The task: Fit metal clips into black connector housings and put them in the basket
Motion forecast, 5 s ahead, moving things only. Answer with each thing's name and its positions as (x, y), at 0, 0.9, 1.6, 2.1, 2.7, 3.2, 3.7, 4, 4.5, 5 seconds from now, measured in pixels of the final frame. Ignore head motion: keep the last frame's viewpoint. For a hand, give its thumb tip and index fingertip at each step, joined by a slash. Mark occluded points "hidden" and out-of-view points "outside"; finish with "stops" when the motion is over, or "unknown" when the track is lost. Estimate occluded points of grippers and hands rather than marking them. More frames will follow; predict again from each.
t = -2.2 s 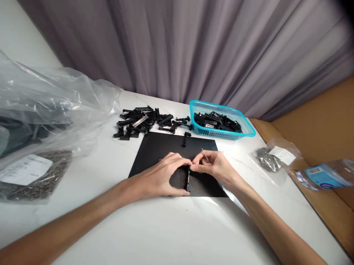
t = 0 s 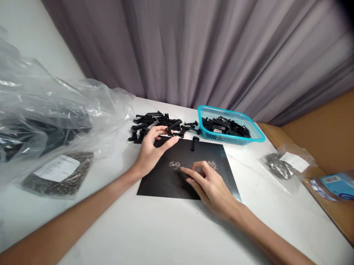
black connector housing: (172, 135) (173, 138) (173, 138) (174, 140) (176, 142) (177, 142) (179, 143) (184, 151) (189, 160) (188, 159)
thin metal pick tool: hidden hidden hidden (182, 184) hidden hidden hidden (211, 171) hidden hidden
left hand: (177, 137)/(170, 129) (179, 142)/(170, 133) (180, 143)/(171, 133) (181, 145)/(172, 134) (182, 147)/(173, 134) (184, 150)/(175, 136) (185, 151)/(177, 137) (189, 161)/(184, 141) (190, 172)/(193, 150) (190, 171)/(193, 148)
right hand: (192, 178)/(183, 169) (170, 180)/(164, 166) (178, 172)/(173, 157) (175, 178)/(171, 179) (170, 177)/(165, 163) (190, 158)/(190, 161) (188, 180)/(184, 171) (198, 168)/(195, 168) (202, 165)/(200, 166) (199, 168)/(196, 169)

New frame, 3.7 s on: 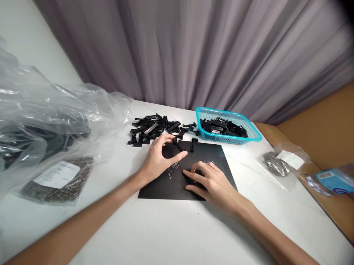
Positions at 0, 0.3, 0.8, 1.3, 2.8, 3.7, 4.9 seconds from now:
black connector housing: (179, 146) (184, 154) (188, 162) (188, 161) (189, 163) (191, 167) (192, 165)
thin metal pick tool: hidden (211, 172) hidden hidden hidden hidden (222, 159)
left hand: (184, 153)/(176, 140) (189, 163)/(183, 143) (190, 173)/(192, 152) (190, 172)/(192, 150) (188, 171)/(193, 152) (190, 175)/(196, 158) (194, 175)/(197, 153)
right hand: (189, 182)/(184, 173) (198, 169)/(195, 169) (202, 166)/(200, 167) (199, 169)/(196, 171) (193, 171)/(193, 174) (194, 179)/(193, 182) (226, 143)/(214, 157)

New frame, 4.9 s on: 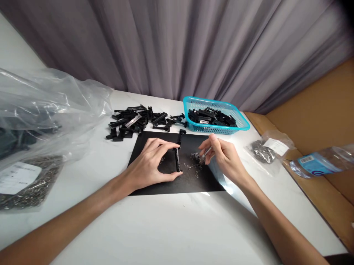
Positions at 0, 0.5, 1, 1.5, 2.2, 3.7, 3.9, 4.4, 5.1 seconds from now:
right hand: (211, 135)/(200, 150) (198, 154)/(207, 154) (203, 155)/(199, 155) (202, 157)/(198, 157) (202, 156)/(203, 157) (202, 159)/(202, 162) (201, 159)/(199, 161) (201, 158)/(202, 161) (202, 158)/(198, 157)

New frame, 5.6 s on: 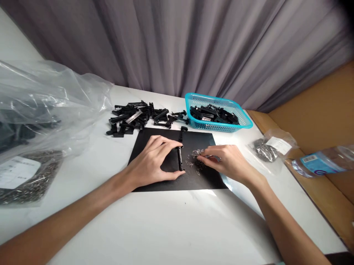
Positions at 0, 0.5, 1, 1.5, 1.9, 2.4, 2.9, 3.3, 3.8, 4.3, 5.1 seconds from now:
black connector housing: (180, 158) (180, 158) (180, 159) (179, 156) (177, 154) (177, 155) (176, 155) (177, 155) (176, 158) (177, 155) (222, 115)
thin metal pick tool: (210, 157) (209, 158) (207, 150) (199, 150) (197, 148) (198, 154) (198, 158) (195, 160) (195, 162) (214, 145) hidden
left hand: (182, 168)/(184, 146) (182, 168)/(184, 145) (181, 168)/(185, 146) (180, 166)/(183, 144) (178, 167)/(181, 141) (178, 168)/(182, 140) (176, 167)/(181, 141) (176, 166)/(180, 141) (177, 167)/(179, 144) (179, 165)/(179, 141) (175, 155)/(175, 136)
right hand: (199, 157)/(203, 162) (196, 162)/(199, 158) (207, 146)/(202, 140) (199, 166)/(187, 145) (193, 171)/(187, 138) (198, 152)/(193, 157) (190, 158)/(189, 166) (187, 161)/(186, 167) (186, 163)/(182, 167) (208, 144)/(200, 160) (225, 124)/(221, 128)

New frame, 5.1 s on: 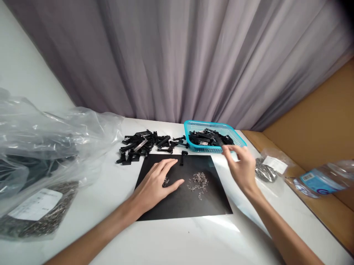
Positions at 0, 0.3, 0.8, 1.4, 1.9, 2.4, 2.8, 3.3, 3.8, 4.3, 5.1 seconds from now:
black connector housing: (219, 140) (229, 140) hidden hidden hidden hidden hidden hidden hidden hidden hidden
black connector housing: (183, 158) (183, 158) (185, 158) (180, 179) (181, 176) (167, 157) (170, 159) (177, 170) (180, 174) (183, 176) (186, 180)
thin metal pick tool: hidden hidden hidden hidden hidden (200, 189) (195, 186) (201, 181) (200, 185) hidden hidden
left hand: (180, 179)/(180, 161) (180, 180)/(180, 168) (178, 175)/(177, 169) (182, 181)/(183, 171) (182, 180)/(182, 175) (167, 160)/(168, 158) (172, 163)/(171, 159) (183, 177)/(181, 161) (187, 187)/(187, 162) (179, 177)/(192, 167) (187, 184)/(190, 171)
right hand: (222, 148)/(221, 151) (229, 139)/(229, 136) (186, 170)/(183, 165) (193, 173)/(190, 173) (193, 175)/(190, 173) (194, 184)/(189, 184) (193, 180)/(189, 181) (197, 177)/(197, 179) (201, 177)/(192, 174) (198, 173)/(196, 176) (192, 181)/(192, 179)

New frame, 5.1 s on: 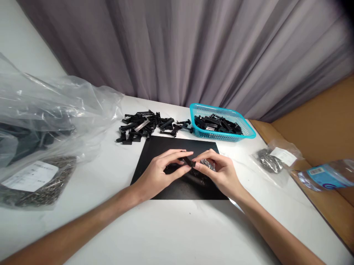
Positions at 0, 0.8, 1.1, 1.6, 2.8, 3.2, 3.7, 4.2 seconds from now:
black connector housing: (189, 163) (184, 163) (186, 166) (186, 171) stops
thin metal pick tool: hidden (211, 167) (210, 170) (207, 175) (200, 173) (198, 176) (202, 182) hidden
left hand: (189, 168)/(193, 155) (190, 179)/(187, 147) (191, 183)/(190, 152) (192, 188)/(190, 156) (190, 188)/(189, 157) (190, 185)/(192, 159) (191, 186)/(192, 160) (193, 188)/(192, 159)
right hand: (194, 165)/(194, 163) (196, 161)/(195, 162) (195, 163)/(195, 165) (193, 167)/(192, 166) (193, 162)/(190, 164) (193, 164)/(190, 169) (192, 166)/(188, 170) (192, 159)/(193, 161)

